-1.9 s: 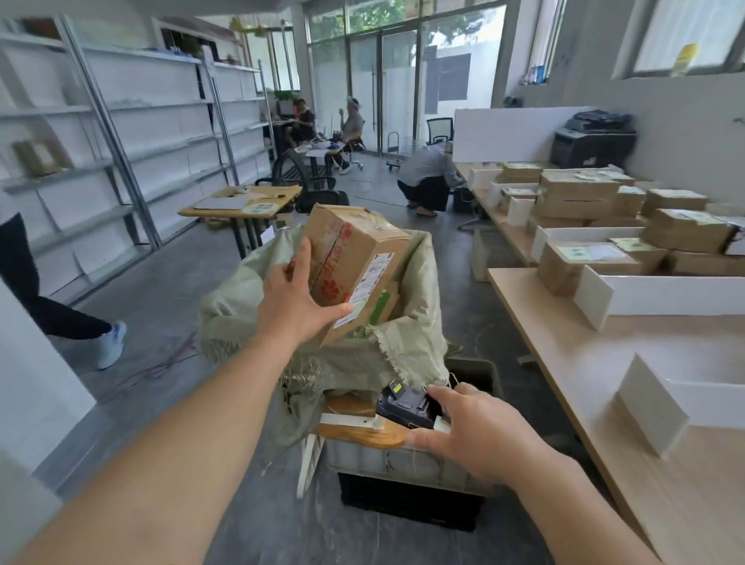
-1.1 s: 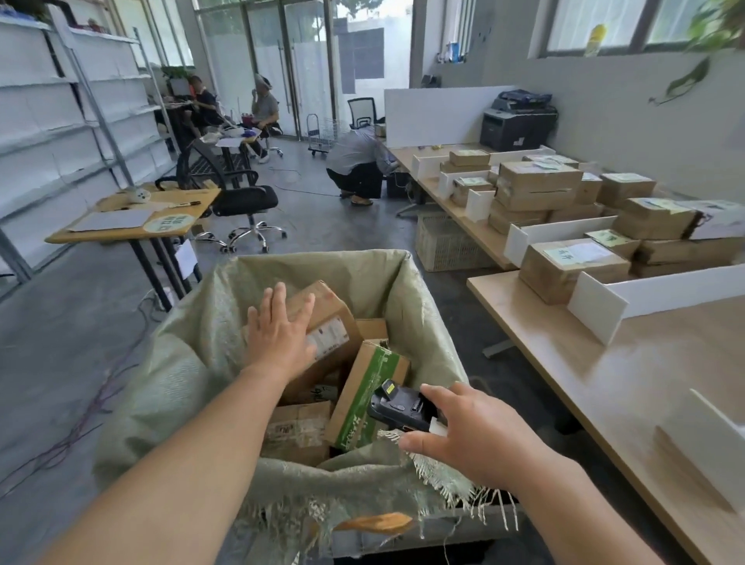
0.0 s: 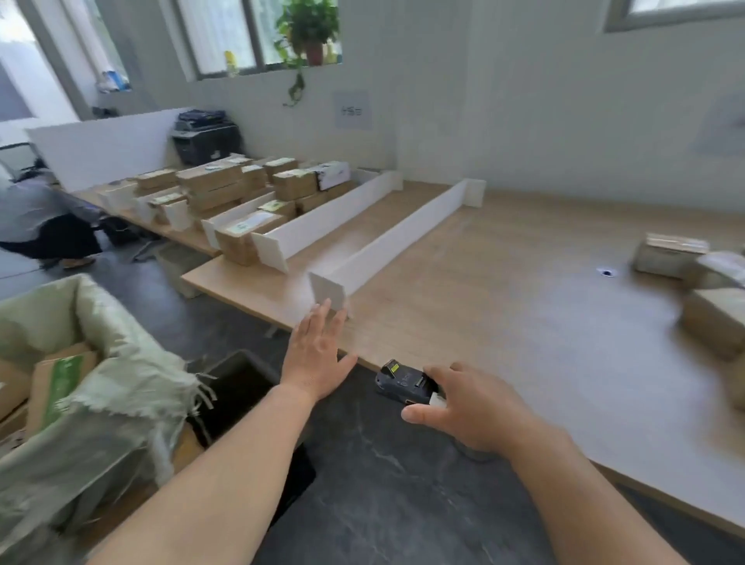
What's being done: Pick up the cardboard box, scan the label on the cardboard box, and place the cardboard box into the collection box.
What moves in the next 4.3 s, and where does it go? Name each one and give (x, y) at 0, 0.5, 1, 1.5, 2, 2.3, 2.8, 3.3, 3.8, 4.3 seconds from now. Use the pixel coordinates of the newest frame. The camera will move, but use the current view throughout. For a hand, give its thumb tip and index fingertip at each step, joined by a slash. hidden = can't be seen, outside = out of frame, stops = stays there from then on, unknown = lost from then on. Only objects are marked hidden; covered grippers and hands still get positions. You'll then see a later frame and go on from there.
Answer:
black handheld barcode scanner: (406, 383) (718, 448) outside outside outside outside outside outside outside outside
cardboard box wrapped in yellowish tape: hidden outside outside outside outside outside outside outside outside (716, 373)
left hand: (365, 344)/(350, 295) (636, 378)/(631, 315) outside outside outside outside outside outside outside outside/(680, 378)
right hand: (411, 407)/(430, 386) (711, 473)/(729, 448) outside outside outside outside outside outside outside outside

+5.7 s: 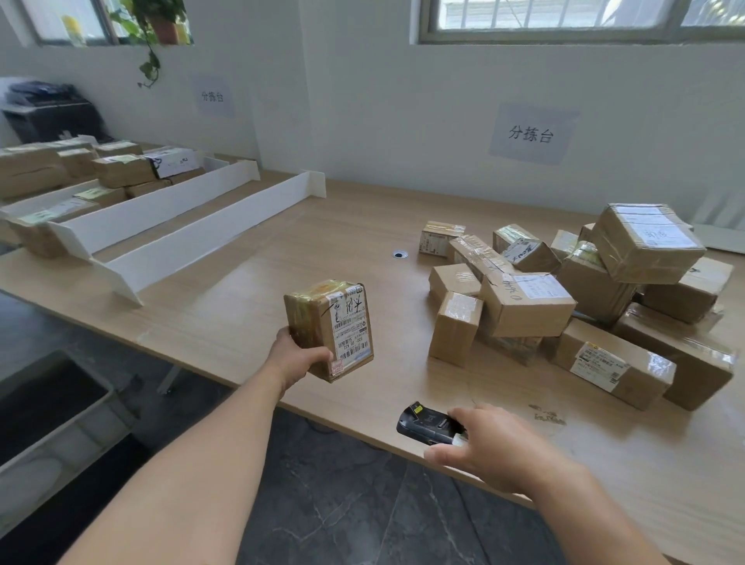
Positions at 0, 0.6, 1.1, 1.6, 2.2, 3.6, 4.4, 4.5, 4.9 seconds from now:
black handheld barcode scanner: (431, 425) (189, 417) outside outside outside (6, 289) (257, 335) (281, 340) (423, 354)
cardboard box wrapped in yellowish tape: (331, 328) (67, 375) outside outside outside outside hidden hidden hidden
left hand: (327, 356)/(301, 332) (72, 391)/(6, 385) outside outside outside outside (244, 297)/(239, 267) (276, 302)/(273, 272) (419, 309)/(413, 269)
right hand: (421, 446)/(447, 435) (178, 451)/(209, 410) outside outside outside outside/(33, 288) (230, 348)/(277, 341) (258, 353)/(304, 349) (402, 355)/(449, 358)

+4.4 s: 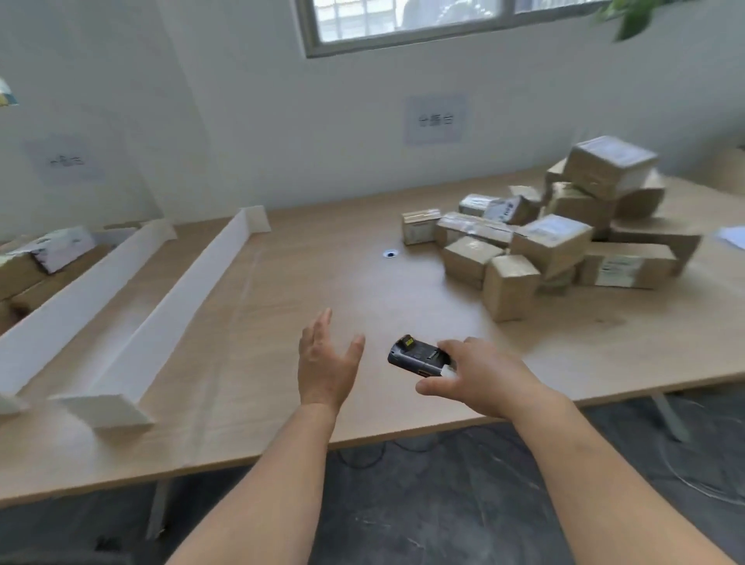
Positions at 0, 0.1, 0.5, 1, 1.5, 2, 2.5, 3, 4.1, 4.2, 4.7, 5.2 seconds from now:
black handheld barcode scanner: (420, 358) (445, 351) (559, 303) (603, 255) (637, 255) (665, 273) (663, 287) (675, 274) (625, 293) (623, 296) (636, 305) (648, 313)
cardboard box with handwritten black numbers: (551, 245) (551, 245) (551, 245) (557, 234) (572, 237) (585, 284) (565, 326) (591, 326) (518, 300) (515, 308) (495, 305) (490, 296)
left hand: (357, 333)/(325, 308) (392, 323)/(362, 297) (516, 272)/(482, 243) (568, 248)/(531, 203) (582, 251)/(550, 206) (607, 304)/(556, 253) (583, 319)/(520, 306) (612, 323)/(568, 309) (549, 314)/(476, 279) (550, 324)/(469, 287) (533, 323)/(474, 302) (521, 318)/(467, 289)
right hand: (413, 382)/(433, 356) (443, 372)/(464, 350) (554, 310)/(574, 298) (595, 260)/(612, 253) (641, 260)/(641, 254) (680, 282)/(657, 269) (683, 296)/(653, 283) (693, 280)/(665, 273) (638, 297)/(630, 300) (636, 299)/(628, 302) (649, 310)/(648, 311) (660, 316)/(663, 318)

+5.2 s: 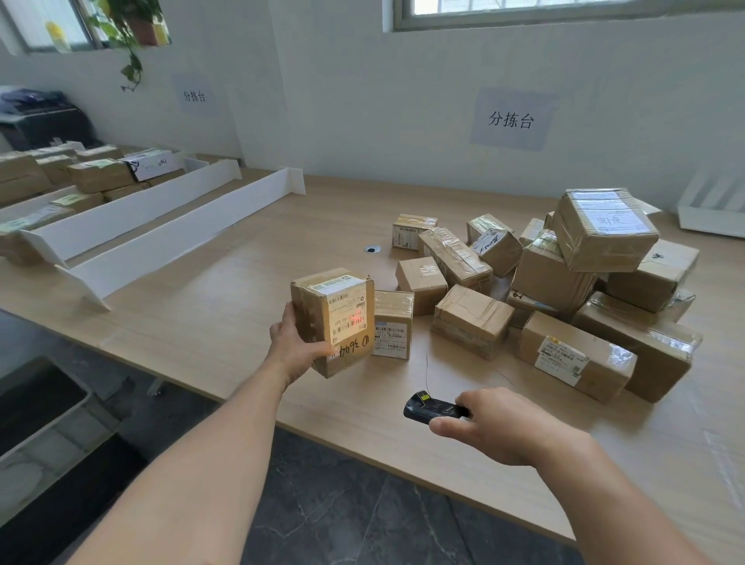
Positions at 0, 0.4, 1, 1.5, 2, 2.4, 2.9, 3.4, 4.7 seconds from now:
black handheld barcode scanner: (434, 409) (412, 402) (177, 441) outside outside outside outside outside (166, 410)
cardboard box with handwritten black numbers: (334, 320) (301, 328) (16, 419) outside outside outside outside outside hidden
left hand: (333, 352)/(305, 304) (305, 357)/(268, 314) (33, 449)/outside outside outside outside outside outside (175, 349)/(180, 317)
right hand: (428, 417)/(461, 425) (405, 426)/(428, 404) (172, 473)/(207, 431) outside outside outside outside outside (137, 435)/(202, 412)

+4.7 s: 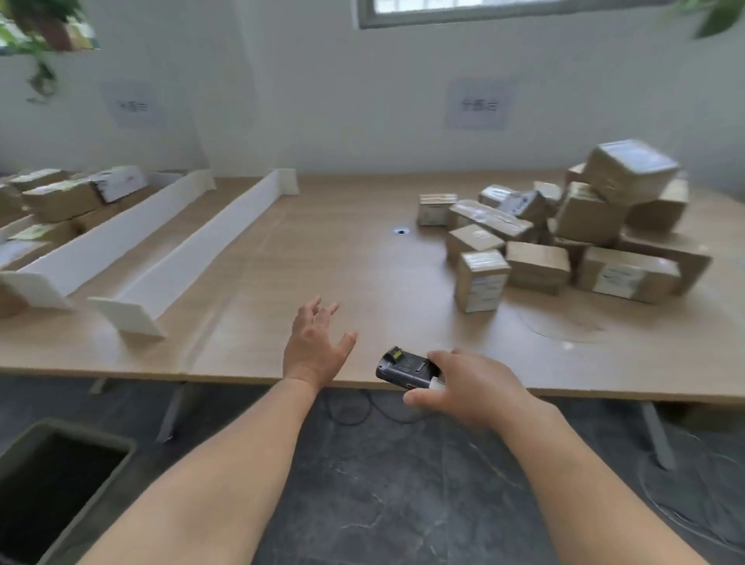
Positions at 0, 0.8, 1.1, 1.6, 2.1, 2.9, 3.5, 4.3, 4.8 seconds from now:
black handheld barcode scanner: (407, 369) (560, 300) (575, 298) (561, 291) (559, 288) (513, 275) (519, 290) (502, 284) (423, 336)
small cardboard box with white label: (481, 281) (485, 282) (476, 290) (451, 301) (448, 312) (390, 267) (385, 262) (366, 267) (263, 343)
left hand: (359, 325)/(340, 299) (515, 267)/(496, 230) (503, 274)/(494, 240) (469, 296)/(440, 276) (474, 301)/(445, 301) (415, 275)/(379, 261) (416, 267)/(374, 257) (396, 273)/(355, 257) (306, 349)/(235, 344)
right hand: (407, 391)/(430, 365) (554, 307)/(572, 307) (571, 303)/(583, 302) (565, 299)/(565, 297) (561, 293)/(563, 291) (514, 278)/(526, 282) (522, 292)/(537, 297) (511, 298)/(508, 284) (437, 353)/(418, 331)

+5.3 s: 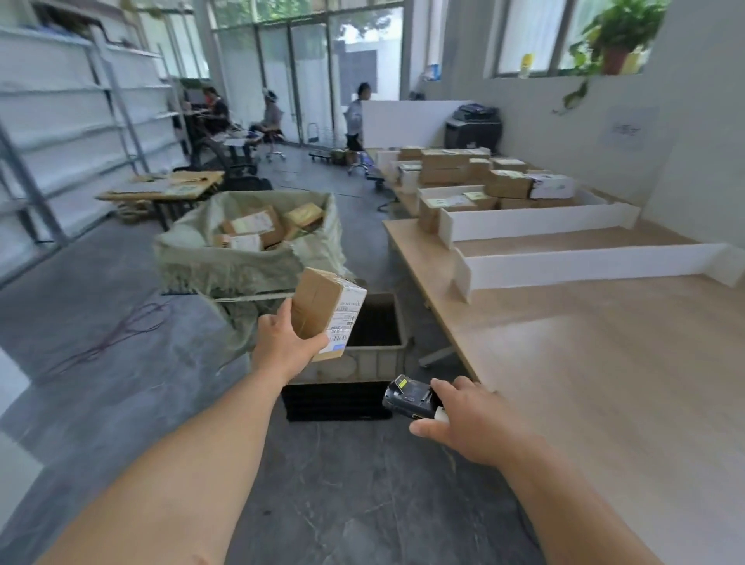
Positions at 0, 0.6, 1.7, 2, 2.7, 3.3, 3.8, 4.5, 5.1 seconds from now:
black handheld barcode scanner: (412, 397) (318, 330) (283, 246) (286, 247) (366, 301) (573, 537) outside outside outside
small cardboard box with white label: (327, 312) (257, 282) (264, 231) (271, 245) (271, 245) hidden hidden hidden hidden
left hand: (324, 334)/(291, 296) (254, 293)/(216, 268) (253, 208)/(236, 199) (261, 209)/(251, 200) (348, 263)/(343, 247) (567, 419)/(574, 379) outside outside outside
right hand: (407, 415)/(427, 377) (314, 343)/(331, 319) (278, 251)/(295, 242) (279, 251)/(298, 243) (356, 311)/(390, 303) (544, 548)/outside outside outside outside

